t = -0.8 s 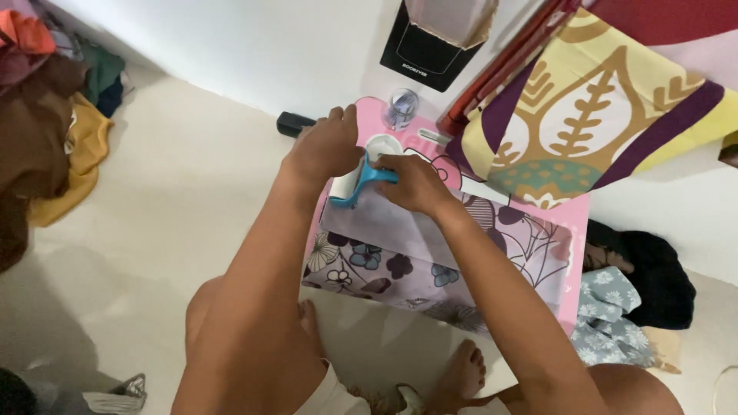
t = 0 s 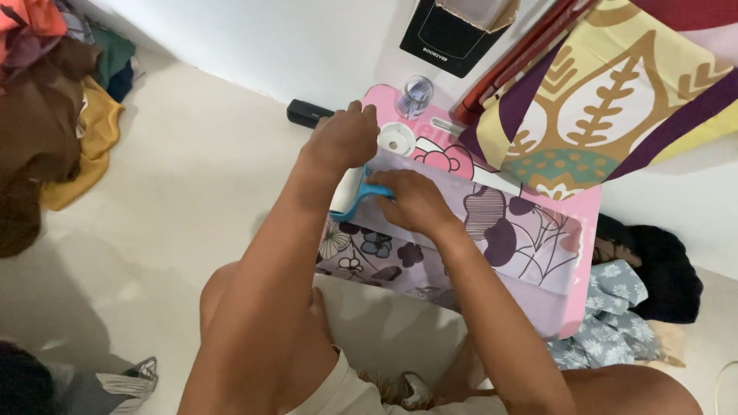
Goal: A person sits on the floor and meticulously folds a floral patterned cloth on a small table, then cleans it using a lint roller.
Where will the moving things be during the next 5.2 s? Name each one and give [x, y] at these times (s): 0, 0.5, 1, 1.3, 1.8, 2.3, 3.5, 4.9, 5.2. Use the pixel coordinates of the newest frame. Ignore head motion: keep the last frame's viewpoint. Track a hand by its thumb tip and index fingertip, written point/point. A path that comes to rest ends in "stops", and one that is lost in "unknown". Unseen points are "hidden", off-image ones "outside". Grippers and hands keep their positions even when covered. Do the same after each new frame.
blue-handled lint roller: [359, 193] [468, 181] [600, 233] [519, 229] [611, 271] [554, 228] [506, 207] [434, 176] [422, 215]
left hand: [364, 132]/[363, 120] [370, 166]/[369, 160] [357, 175]/[370, 156] [357, 176]/[369, 163] [370, 165]/[371, 146] [412, 172]/[414, 136] [390, 165]/[382, 125] [368, 156]/[359, 125] [366, 151]/[359, 121]
right hand: [382, 198]/[373, 179] [491, 190]/[482, 176] [632, 250]/[622, 231] [551, 242]/[540, 226] [630, 288]/[626, 273] [555, 248]/[561, 240] [513, 226]/[518, 220] [427, 198]/[434, 189] [417, 231]/[426, 227]

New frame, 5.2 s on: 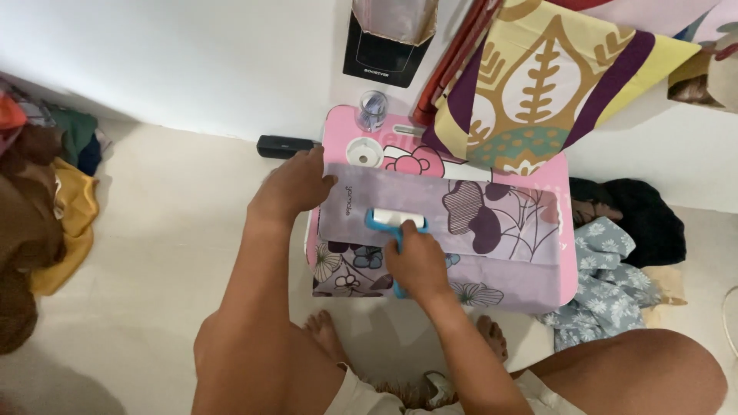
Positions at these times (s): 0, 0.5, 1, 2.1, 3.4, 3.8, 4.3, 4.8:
blue-handled lint roller: [395, 226] [369, 229] [352, 230] [462, 237] [542, 251] [549, 216] [514, 203] [569, 213]
left hand: [328, 180]/[316, 153] [331, 178]/[316, 152] [347, 182]/[332, 147] [352, 220]/[351, 205] [368, 232]/[369, 194] [368, 231]/[369, 194] [369, 231]/[369, 195] [362, 234]/[370, 190]
right hand: [394, 242]/[402, 236] [365, 245]/[373, 239] [352, 252]/[356, 234] [467, 259]/[467, 243] [558, 268]/[553, 257] [561, 238]/[556, 226] [542, 215]/[534, 202] [596, 227]/[586, 207]

